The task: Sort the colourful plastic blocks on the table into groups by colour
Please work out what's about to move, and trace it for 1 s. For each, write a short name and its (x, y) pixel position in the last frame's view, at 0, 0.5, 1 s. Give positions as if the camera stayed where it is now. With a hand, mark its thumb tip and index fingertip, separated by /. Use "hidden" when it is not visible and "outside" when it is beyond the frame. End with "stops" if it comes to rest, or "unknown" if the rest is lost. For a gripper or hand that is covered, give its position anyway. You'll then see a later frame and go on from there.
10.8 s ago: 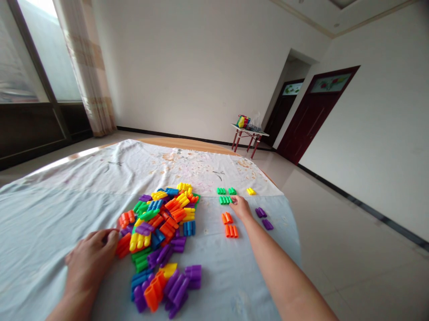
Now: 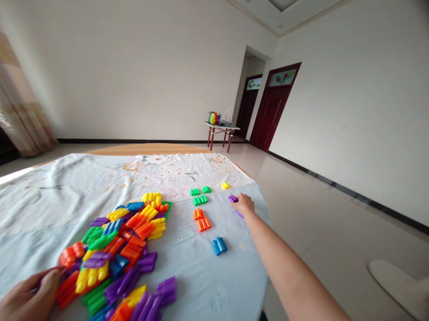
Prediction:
right hand: (233, 203)/(237, 199) (239, 215)/(239, 206) (234, 210)/(234, 202)

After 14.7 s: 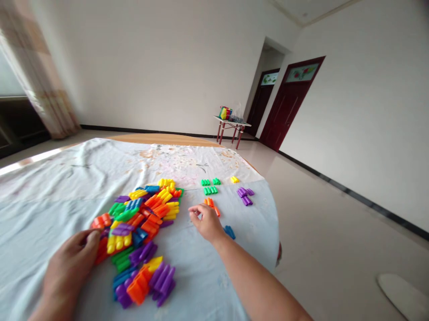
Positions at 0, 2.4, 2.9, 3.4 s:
purple plastic block: hidden (244, 197) (255, 197) (255, 197)
right hand: (192, 215)/(189, 213) (242, 198)/(243, 190) (256, 201)/(257, 196) (251, 196)/(251, 191)

